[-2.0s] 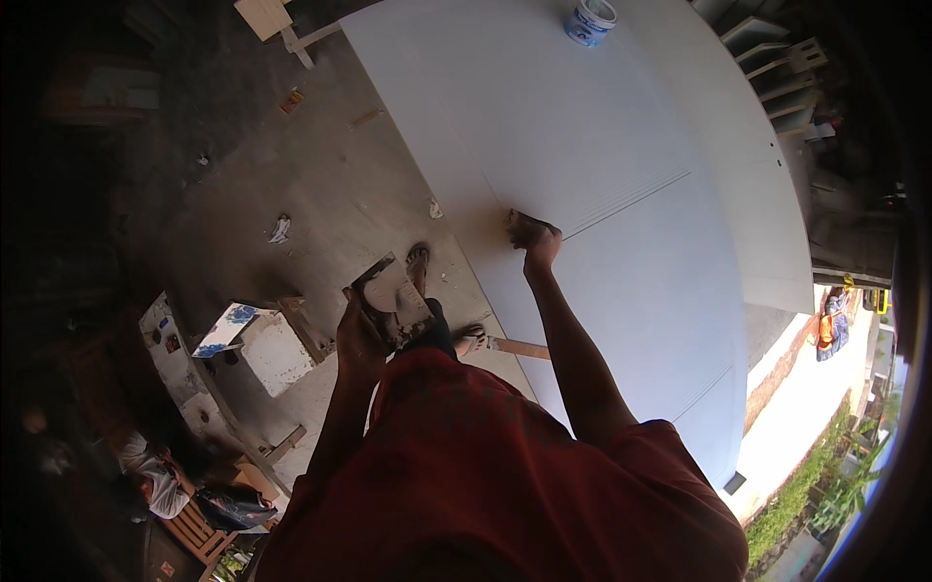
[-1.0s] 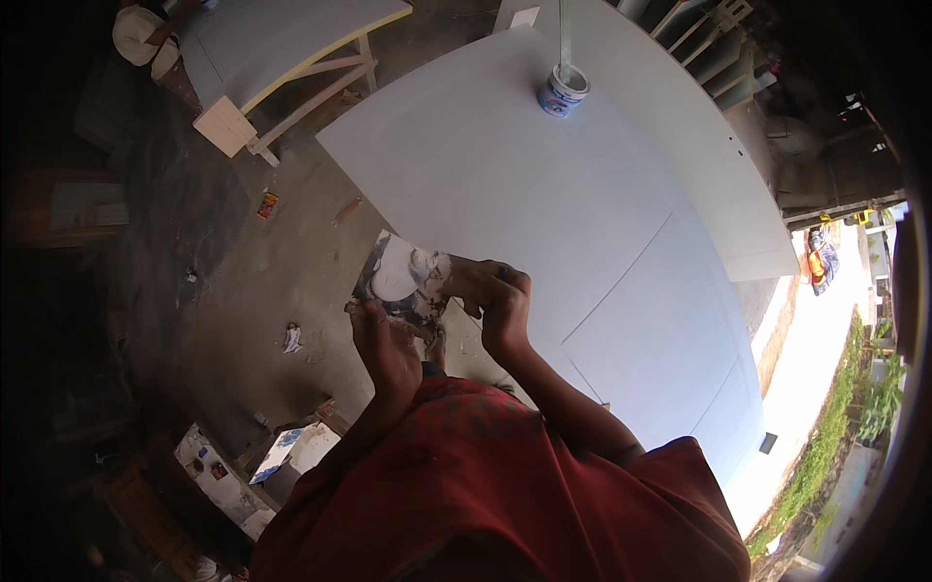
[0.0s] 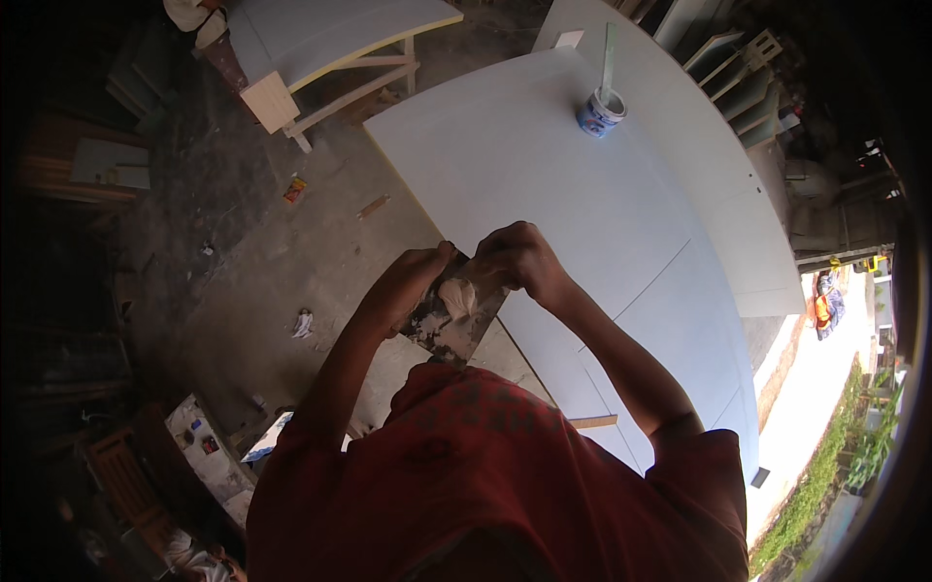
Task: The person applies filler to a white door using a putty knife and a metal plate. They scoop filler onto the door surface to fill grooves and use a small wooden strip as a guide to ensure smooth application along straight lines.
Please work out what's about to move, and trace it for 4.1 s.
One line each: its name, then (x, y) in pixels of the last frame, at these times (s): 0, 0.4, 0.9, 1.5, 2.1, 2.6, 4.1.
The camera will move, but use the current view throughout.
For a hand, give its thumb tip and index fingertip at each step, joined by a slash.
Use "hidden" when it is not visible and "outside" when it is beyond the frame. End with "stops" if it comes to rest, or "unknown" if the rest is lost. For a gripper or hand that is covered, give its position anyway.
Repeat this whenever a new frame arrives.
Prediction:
square metal plate with filler: (453, 307) (435, 273) (426, 254) (448, 275) (466, 249) (520, 254) (587, 406)
small metal putty knife: (485, 271) (455, 258) (442, 252) (487, 284) (543, 259) (559, 270) (587, 461)
left hand: (445, 238)/(463, 266) (413, 216)/(436, 239) (397, 224)/(406, 237) (419, 222)/(448, 235) (405, 223)/(425, 218) (462, 241)/(464, 242) (563, 363)/(571, 355)
right hand: (492, 280)/(473, 266) (478, 273)/(452, 253) (469, 268)/(448, 248) (508, 301)/(477, 278) (559, 288)/(548, 257) (554, 298)/(561, 261) (593, 466)/(588, 468)

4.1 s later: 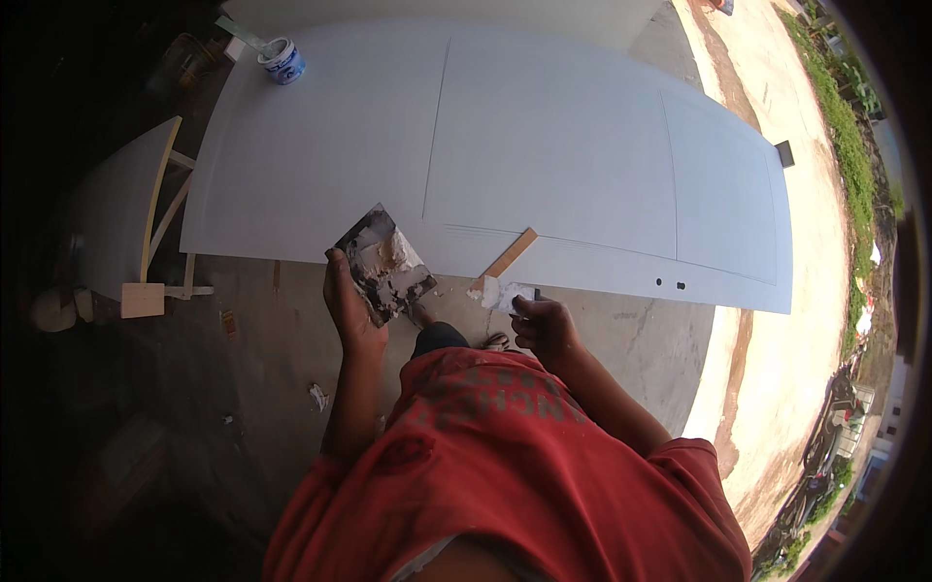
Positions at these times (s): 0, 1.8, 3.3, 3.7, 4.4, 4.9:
small metal putty knife: (508, 298) (596, 339) (543, 344) (534, 336) (519, 339) (507, 348)
thin wooden strip: (504, 259) (513, 349) (504, 342) (500, 351) (480, 352) (476, 353)
left hand: (332, 254)/(352, 238) (531, 342)/(549, 327) (511, 352)/(516, 343) (504, 359)/(506, 345) (503, 345)/(500, 343) (486, 359)/(486, 354)
right hand: (518, 298)/(520, 304) (597, 348)/(579, 330) (548, 349)/(546, 354) (539, 342)/(536, 345) (522, 346)/(515, 341) (512, 351)/(508, 355)

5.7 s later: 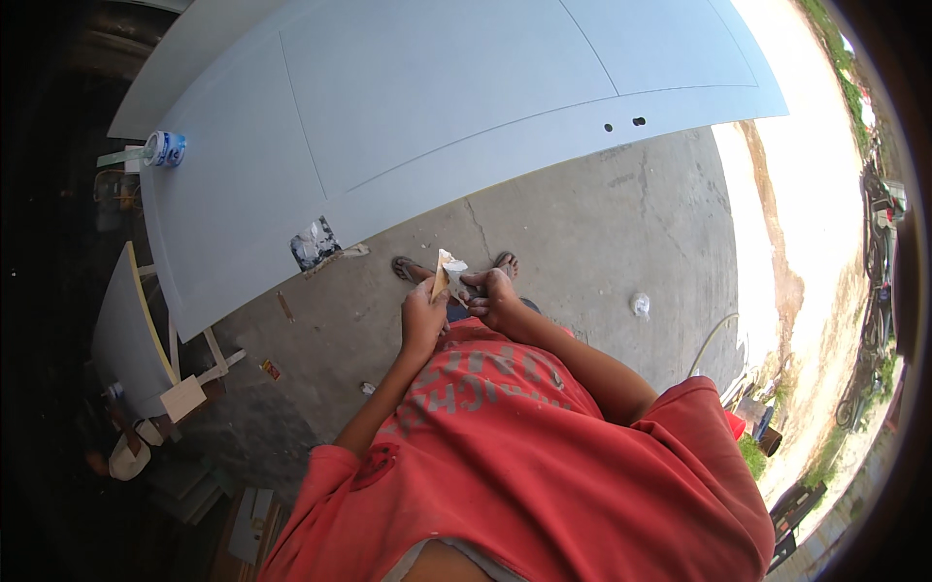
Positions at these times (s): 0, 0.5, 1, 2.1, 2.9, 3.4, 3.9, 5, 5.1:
small metal putty knife: (459, 276) (460, 273) (459, 274) (465, 274) (472, 258) (445, 268) (448, 268) (467, 252) (492, 240)
thin wooden strip: (438, 284) (438, 288) (440, 298) (431, 282) (438, 305) (435, 315) (438, 315) (448, 287) (454, 279)
left hand: (445, 289)/(447, 287) (445, 287)/(448, 292) (447, 296)/(444, 303) (437, 277)/(443, 287) (434, 263)/(454, 289) (425, 262)/(443, 294) (432, 267)/(448, 299) (459, 278)/(465, 288) (460, 279)/(465, 290)
right hand: (466, 276)/(463, 280) (464, 272)/(463, 276) (466, 272)/(460, 280) (468, 273)/(467, 278) (474, 257)/(473, 262) (453, 266)/(448, 272) (455, 262)/(450, 267) (475, 257)/(477, 261) (492, 249)/(494, 247)

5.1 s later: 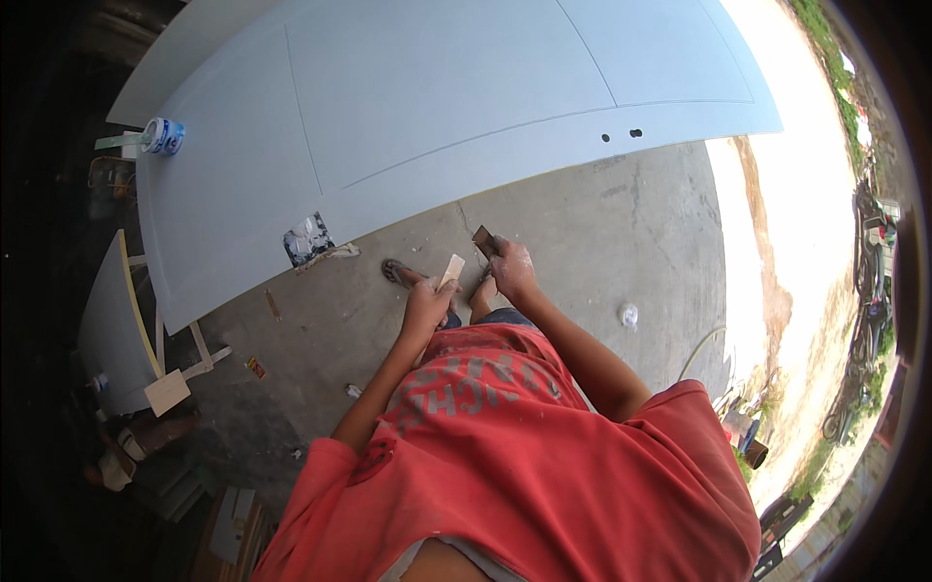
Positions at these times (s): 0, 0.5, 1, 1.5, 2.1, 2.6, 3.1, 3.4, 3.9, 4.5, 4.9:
square metal plate with filler: (307, 240) (307, 240) (307, 240) (307, 240) (307, 240) (303, 247) (242, 270) (233, 279) (241, 281) (235, 267) (204, 265)
small metal putty knife: (486, 243) (464, 268) (476, 265) (496, 245) (466, 255) (449, 227) (224, 251) (208, 275) (202, 292) (198, 279) (180, 275)
thin wooden strip: (447, 281) (438, 323) (454, 287) (452, 276) (326, 312) (313, 287) (231, 284) (220, 285) (228, 293) (224, 284) (200, 288)
left hand: (452, 281)/(457, 292) (464, 287)/(469, 292) (456, 294)/(454, 301) (444, 286)/(442, 286) (316, 284)/(321, 287) (296, 264)/(303, 263) (226, 247)/(239, 239) (218, 249)/(233, 244) (227, 252)/(240, 251) (218, 243)/(233, 243) (184, 240)/(201, 231)
right hand: (486, 252)/(488, 251) (476, 274)/(474, 269) (481, 272)/(481, 270) (493, 251)/(495, 260) (473, 261)/(469, 264) (456, 223)/(453, 230) (249, 270)/(218, 263) (231, 301)/(210, 286) (221, 315)/(205, 308) (217, 285)/(197, 291) (203, 299)/(168, 295)

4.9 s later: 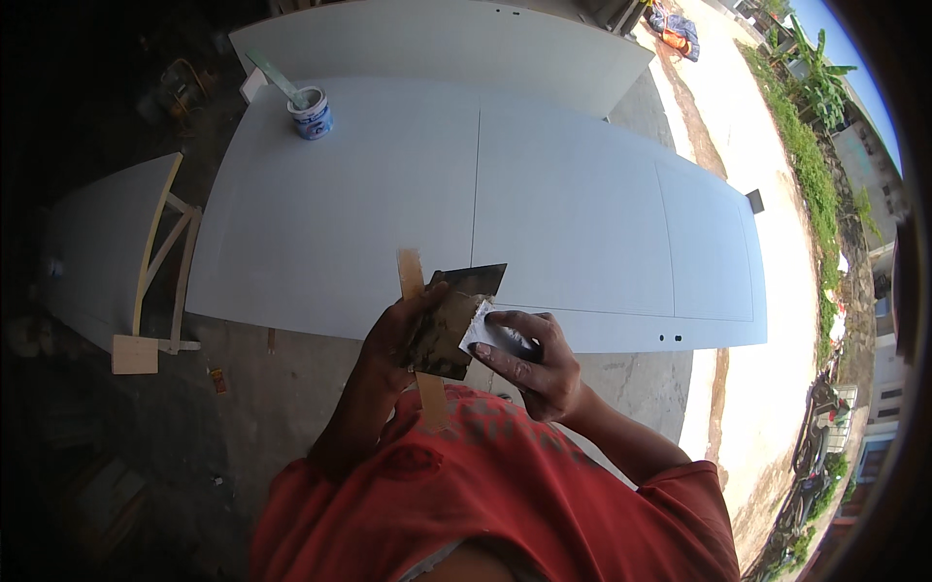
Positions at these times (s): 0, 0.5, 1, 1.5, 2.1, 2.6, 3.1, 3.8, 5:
square metal plate with filler: (453, 322) (460, 331) (466, 328) (373, 302) (370, 328) (376, 329) (382, 325) (398, 318) (453, 323)
small metal putty knife: (492, 333) (531, 334) (515, 340) (517, 312) (500, 315) (511, 320) (520, 320) (486, 313) (485, 346)
thin wooden strip: (422, 338) (413, 325) (418, 322) (346, 320) (344, 348) (351, 348) (357, 344) (371, 337) (418, 308)
left hand: (437, 282)/(459, 287) (446, 282)/(451, 283) (457, 281)/(459, 285) (351, 288)/(353, 277) (345, 310)/(355, 306) (353, 310)/(365, 308) (362, 305)/(373, 303) (379, 298)/(387, 297) (459, 288)/(457, 295)
right hand: (498, 366)/(476, 345) (574, 362)/(537, 346) (558, 362)/(520, 353) (525, 325)/(513, 306) (501, 338)/(497, 308) (518, 337)/(509, 309) (528, 339)/(519, 314) (476, 327)/(479, 326) (501, 382)/(481, 357)

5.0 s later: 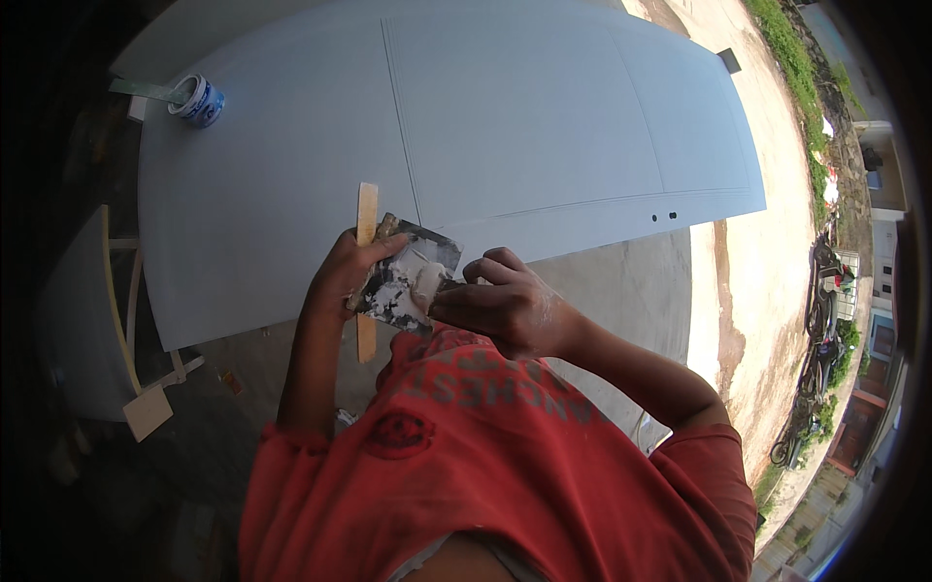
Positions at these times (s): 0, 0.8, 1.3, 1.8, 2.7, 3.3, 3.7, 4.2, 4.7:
square metal plate with filler: (408, 276) (371, 292) (369, 292) (366, 287) (412, 241) (391, 239) (398, 261) stops
small metal putty knife: (447, 298) (503, 227) (522, 228) (559, 214) (448, 250) (556, 229) (531, 225) (541, 223) (572, 213)
thin wooden strip: (366, 272) (340, 309) (341, 310) (338, 305) (371, 241) (354, 250) (368, 277) stops
left hand: (403, 235)/(405, 241) (353, 264)/(355, 265) (355, 264)/(357, 266) (351, 261)/(355, 260) (409, 204)/(411, 212) (373, 207)/(375, 209) (381, 232)/(381, 233) (383, 233)/(383, 231) (388, 232)/(390, 231)
right hand: (477, 334)/(446, 313) (514, 241)/(497, 220) (532, 242)/(521, 219) (561, 228)/(554, 213) (473, 300)/(445, 265) (563, 241)/(549, 219) (539, 240)/(526, 216) (549, 242)/(538, 215) (575, 226)/(569, 211)

